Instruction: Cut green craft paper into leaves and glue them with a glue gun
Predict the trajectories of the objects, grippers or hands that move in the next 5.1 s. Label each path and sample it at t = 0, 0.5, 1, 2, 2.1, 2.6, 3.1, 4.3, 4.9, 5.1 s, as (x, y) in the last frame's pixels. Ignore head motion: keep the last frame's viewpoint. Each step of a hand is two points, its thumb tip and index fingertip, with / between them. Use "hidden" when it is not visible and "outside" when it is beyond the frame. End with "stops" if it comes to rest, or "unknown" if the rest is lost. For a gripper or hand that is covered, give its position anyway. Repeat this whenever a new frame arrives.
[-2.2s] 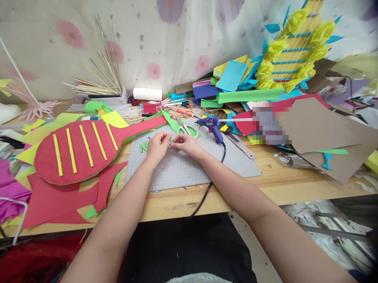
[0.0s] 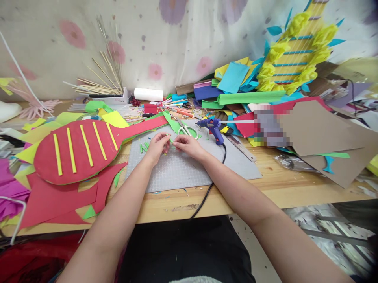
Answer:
white-handled scissors: (185, 130) (183, 129) (185, 119) (175, 143) (175, 143) (175, 143) (178, 140) (174, 142) (177, 140) (177, 144)
small rolled green paper stick: (172, 142) (166, 139) (165, 138) (161, 138) (161, 138) (160, 138) (160, 134) (162, 140) (162, 138) (163, 141)
left hand: (172, 135)/(170, 137) (169, 134)/(168, 136) (164, 135)/(164, 136) (164, 134)/(159, 138) (164, 134)/(159, 138) (163, 136)/(160, 139) (162, 129)/(160, 141) (164, 133)/(159, 144) (164, 135)/(159, 144) (167, 141)/(160, 147)
right hand: (170, 144)/(175, 146) (185, 134)/(186, 128) (186, 129)/(191, 126) (171, 151)/(179, 144) (171, 150)/(179, 144) (170, 150)/(179, 144) (173, 145)/(181, 143) (170, 151)/(178, 146) (174, 145)/(182, 144) (174, 150)/(180, 145)

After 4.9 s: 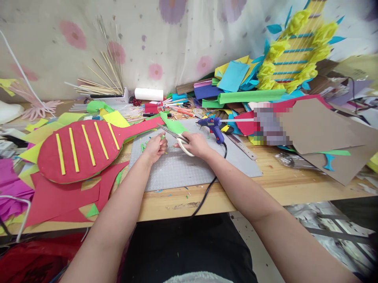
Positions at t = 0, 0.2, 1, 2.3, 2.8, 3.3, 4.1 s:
white-handled scissors: (178, 139) (177, 143) (180, 139) (177, 142) (181, 132) (185, 129) (178, 139)
small rolled green paper stick: (163, 137) (164, 141) (165, 138) (163, 141) (167, 142) (171, 141) (166, 136)
left hand: (165, 134)/(160, 143) (168, 140)/(161, 146) (168, 132)/(163, 142) (165, 137)/(160, 144) (171, 135)/(164, 146) (174, 133)/(173, 141) (171, 136)/(167, 133)
right hand: (175, 144)/(182, 143) (175, 149)/(181, 144) (176, 144)/(183, 141) (175, 149)/(183, 147) (170, 147)/(177, 139) (173, 140)/(181, 135) (175, 145)/(182, 141)

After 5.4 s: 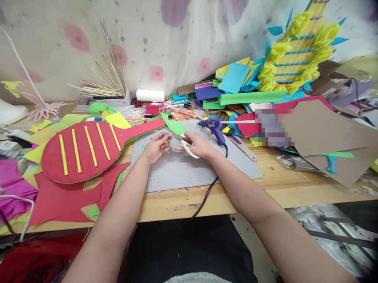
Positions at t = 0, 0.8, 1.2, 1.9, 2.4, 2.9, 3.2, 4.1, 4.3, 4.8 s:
white-handled scissors: (182, 141) (182, 140) (180, 144) (179, 141) (180, 143) (182, 139) (180, 143) (188, 134) (188, 134) (193, 137)
small rolled green paper stick: (169, 138) (166, 136) (165, 140) (165, 139) (165, 141) (164, 140) (164, 141) (161, 134) stops
left hand: (171, 136)/(168, 139) (167, 135)/(166, 139) (166, 138)/(161, 146) (166, 135)/(157, 147) (167, 137)/(158, 148) (167, 134)/(157, 148) (166, 135)/(157, 148) (165, 136)/(163, 134) (163, 133)/(160, 134) (161, 129)/(160, 131)
right hand: (177, 147)/(184, 143) (178, 144)/(186, 143) (177, 148)/(183, 145) (176, 148)/(183, 146) (176, 149)/(184, 147) (177, 146)/(185, 144) (176, 150)/(183, 147) (192, 137)/(194, 130) (191, 133)/(191, 135) (201, 144)/(214, 152)

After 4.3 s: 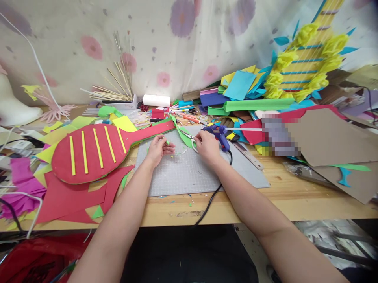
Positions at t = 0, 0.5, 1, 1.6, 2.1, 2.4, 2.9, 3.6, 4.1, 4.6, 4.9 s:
blue glue gun: (219, 132) (219, 132) (216, 130) (217, 128) (215, 130) (215, 130) (215, 130) (215, 130) (214, 131) (219, 126) (210, 129)
small rolled green paper stick: (166, 141) (166, 141) (172, 140) (169, 143) (169, 146) (167, 145) (160, 135) (162, 140) (162, 139) (166, 138) (164, 145)
left hand: (168, 137)/(165, 138) (166, 134)/(165, 136) (176, 144)/(174, 136) (171, 137)/(172, 137) (171, 140)/(173, 140) (170, 139)/(171, 138) (161, 134)/(161, 132) (164, 132)/(163, 136) (165, 141)/(166, 134) (169, 138)/(169, 137) (167, 132)/(168, 140)
right hand: (196, 138)/(195, 140) (205, 150)/(219, 158) (212, 135)/(216, 135) (211, 134)/(214, 133) (210, 135)/(213, 133) (210, 135)/(213, 133) (209, 135)/(212, 133) (210, 136)/(213, 135) (208, 135)/(212, 135) (211, 131)/(213, 132) (204, 133)/(204, 134)

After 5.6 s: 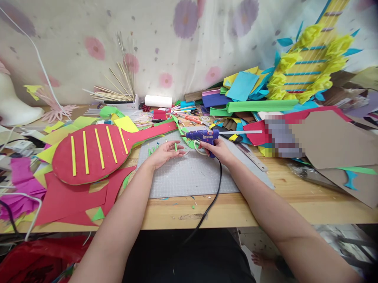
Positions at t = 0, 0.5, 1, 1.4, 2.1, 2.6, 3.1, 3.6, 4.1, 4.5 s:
white-handled scissors: (199, 145) (199, 145) (199, 145) (199, 145) (199, 145) (199, 145) (196, 141) (200, 139) (206, 141) (206, 141)
blue glue gun: (206, 137) (212, 133) (223, 129) stops
green craft paper sheet: (185, 138) (185, 138) (185, 138) (185, 138) (185, 138) (185, 138) (185, 138) (185, 138) (181, 129) (194, 129)
left hand: (180, 153)/(182, 142) (178, 146)/(180, 140) (137, 117)/(139, 125) (162, 140)/(155, 142) (168, 141)/(165, 144) (167, 140)/(164, 138) (166, 139)/(164, 139) (167, 141)/(166, 138) (164, 138)/(163, 135) (176, 143)/(172, 144)
right hand: (200, 142)/(202, 148) (204, 137)/(207, 141) (215, 131)/(217, 133) (213, 131)/(215, 133) (216, 135)/(220, 133) (221, 140)/(229, 140) (200, 145)/(202, 140) (204, 139)/(208, 133) (188, 136)/(185, 129) (190, 133)/(192, 128)

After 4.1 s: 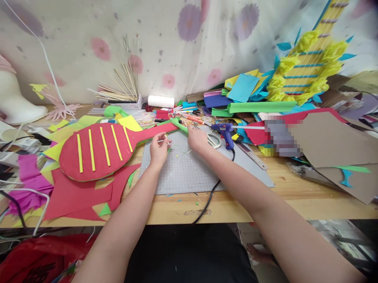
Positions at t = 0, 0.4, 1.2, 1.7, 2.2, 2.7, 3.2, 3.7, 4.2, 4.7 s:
white-handled scissors: (210, 138) (210, 138) (210, 138) (210, 138) (210, 138) (210, 138) (206, 137) (207, 140) (202, 149) (200, 146)
green craft paper sheet: (184, 128) (196, 128) (188, 132) (188, 132) (180, 145) (176, 142) (173, 149) (166, 148) (168, 148) (170, 149)
left hand: (168, 137)/(166, 134) (179, 141)/(176, 143) (182, 146)/(177, 146) (178, 145)/(176, 142) (175, 140)/(171, 144) (175, 140)/(174, 144) (174, 149)/(174, 146) (168, 148)/(167, 148) (170, 148)/(169, 148) (173, 150)/(172, 150)
right hand: (190, 135)/(188, 128) (193, 132)/(195, 127) (185, 137)/(188, 130) (186, 136)/(188, 131) (183, 145)/(185, 147) (180, 148)/(182, 148) (207, 143)/(209, 137) (200, 144)/(203, 140) (194, 154)/(202, 153) (193, 153)/(202, 152)

